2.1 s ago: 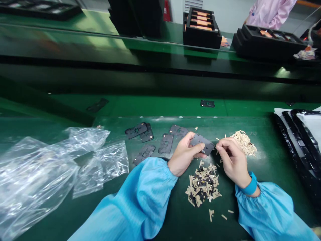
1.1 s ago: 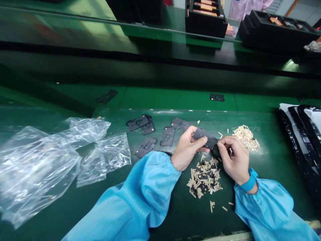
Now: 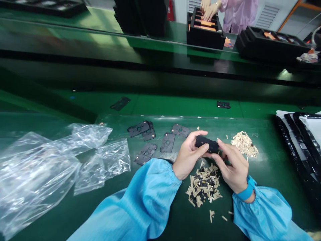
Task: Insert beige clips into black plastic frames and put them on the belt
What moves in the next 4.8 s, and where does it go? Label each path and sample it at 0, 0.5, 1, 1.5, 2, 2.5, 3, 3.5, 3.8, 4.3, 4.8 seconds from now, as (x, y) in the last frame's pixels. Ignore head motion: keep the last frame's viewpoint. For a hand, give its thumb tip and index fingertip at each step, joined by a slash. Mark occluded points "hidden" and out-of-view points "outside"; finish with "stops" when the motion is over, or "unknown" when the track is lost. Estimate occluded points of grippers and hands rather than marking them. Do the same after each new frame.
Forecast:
black plastic frame: (207, 145) (208, 146) (207, 146) (205, 156) (193, 104) stops
small black and beige clip: hidden hidden hidden hidden hidden hidden hidden (205, 160) (209, 150) stops
left hand: (212, 145)/(205, 134) (212, 147)/(205, 140) (213, 146)/(207, 140) (210, 142)/(209, 137) (193, 131)/(195, 131) (194, 131)/(197, 132) (204, 140)/(206, 144) (201, 166)/(201, 176) (207, 143)/(205, 147) (211, 148)/(212, 146) (211, 151)/(207, 140)
right hand: (214, 156)/(217, 140) (215, 156)/(217, 147) (213, 155)/(212, 140) (217, 151)/(224, 158) (206, 161)/(203, 161) (205, 164)/(200, 165) (209, 162)/(207, 167) (209, 163)/(209, 170) (216, 149)/(215, 154) (214, 148)/(214, 151) (213, 152)/(213, 156)

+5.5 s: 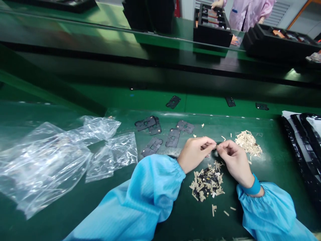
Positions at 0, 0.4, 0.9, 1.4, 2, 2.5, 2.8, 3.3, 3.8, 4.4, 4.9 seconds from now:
black plastic frame: (173, 102) (173, 102) (173, 102) (173, 102) (173, 102) (173, 102) (173, 102) (173, 102) (191, 115) (212, 131) (212, 140)
small black and beige clip: (217, 147) (216, 149) (217, 146) (217, 147) (215, 148) (210, 146) (215, 155) (215, 156) (219, 146) (220, 145) (218, 147)
left hand: (215, 145)/(216, 147) (212, 150)/(216, 153) (207, 139)/(210, 147) (214, 147)/(215, 150) (214, 147)/(213, 149) (215, 149)/(212, 147) (213, 161)/(211, 156) (216, 163)/(210, 154) (205, 108)/(201, 105) (213, 130)/(206, 130) (213, 140)/(204, 140)
right hand: (217, 147)/(218, 152) (216, 150)/(217, 153) (219, 147)/(220, 150) (218, 149)/(219, 152) (217, 151)/(213, 151) (229, 140)/(227, 147) (215, 154)/(217, 160) (219, 161)/(222, 165) (223, 141)/(223, 145) (221, 144)/(222, 147) (218, 153)/(220, 153)

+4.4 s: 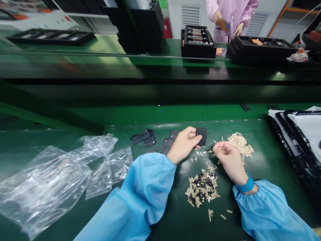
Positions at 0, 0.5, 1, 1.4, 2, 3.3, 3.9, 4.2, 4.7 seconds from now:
black plastic frame: (201, 137) (198, 145) (195, 145) (195, 145) (192, 145) (195, 145) (199, 143) (199, 144) (200, 146)
small black and beige clip: (212, 149) (210, 151) (209, 153) (208, 154) (209, 152) (209, 150) (209, 152) (210, 150) (215, 142)
left hand: (204, 136)/(198, 136) (205, 145)/(196, 146) (203, 145)/(196, 148) (204, 145)/(197, 148) (204, 143)/(196, 146) (206, 143)/(197, 147) (205, 143)/(197, 146) (205, 143)/(197, 147) (207, 145)/(202, 131)
right hand: (212, 148)/(214, 150) (211, 157)/(212, 157) (210, 160)/(211, 160) (207, 155)/(210, 158) (207, 153)/(211, 156) (205, 153)/(211, 156) (208, 150)/(213, 154) (209, 151)/(214, 155) (215, 144)/(218, 152)

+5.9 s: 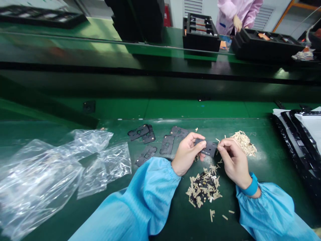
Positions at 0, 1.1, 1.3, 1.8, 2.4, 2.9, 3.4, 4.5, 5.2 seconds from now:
black plastic frame: (207, 148) (202, 147) (202, 151) (248, 99) stops
left hand: (208, 142)/(202, 139) (209, 142)/(204, 140) (211, 145)/(207, 142) (202, 133)/(206, 134) (204, 136)/(208, 139) (215, 157)/(212, 152) (214, 166)/(213, 168) (209, 145)/(206, 143) (209, 146)/(211, 145)
right hand: (220, 148)/(218, 151) (210, 155)/(211, 141) (210, 155)/(211, 141) (214, 150)/(214, 149) (212, 161)/(216, 165) (212, 155)/(213, 156) (215, 149)/(212, 149) (213, 151)/(212, 147) (211, 149)/(212, 152)

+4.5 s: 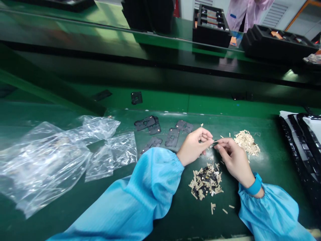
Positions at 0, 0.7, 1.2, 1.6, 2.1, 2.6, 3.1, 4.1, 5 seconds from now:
small black and beige clip: (215, 142) (215, 144) (217, 144) (215, 148) (217, 144) (217, 144) (218, 144) (216, 147) (216, 154)
left hand: (214, 141)/(211, 139) (214, 142)/(215, 142) (214, 144)/(215, 144) (211, 147)/(215, 151) (208, 139)/(210, 144) (212, 142)/(216, 143) (209, 140)/(215, 139) (213, 146)/(214, 148) (216, 162)/(214, 152)
right hand: (217, 147)/(216, 144) (215, 146)/(216, 149) (216, 147)/(217, 151) (217, 149)/(217, 153) (219, 146)/(220, 149) (218, 148)/(219, 150) (219, 145)/(220, 149) (220, 148)/(217, 151) (218, 157)/(220, 164)

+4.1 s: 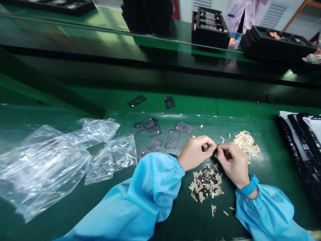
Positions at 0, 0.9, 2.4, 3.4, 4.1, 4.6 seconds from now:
black plastic frame: (170, 102) (170, 102) hidden (210, 139) (208, 140) (207, 140)
small black and beige clip: (216, 149) (216, 155) (219, 147) (215, 149) stops
left hand: (213, 147)/(214, 149) (216, 164)/(214, 153) (184, 107)/(184, 102) (212, 139)/(201, 143) (212, 141)/(202, 146) (212, 140)/(202, 146)
right hand: (220, 149)/(217, 152) (218, 159)/(221, 165) (223, 148)/(224, 151) (216, 153)/(218, 154) (215, 153)/(218, 155) (214, 151)/(217, 155)

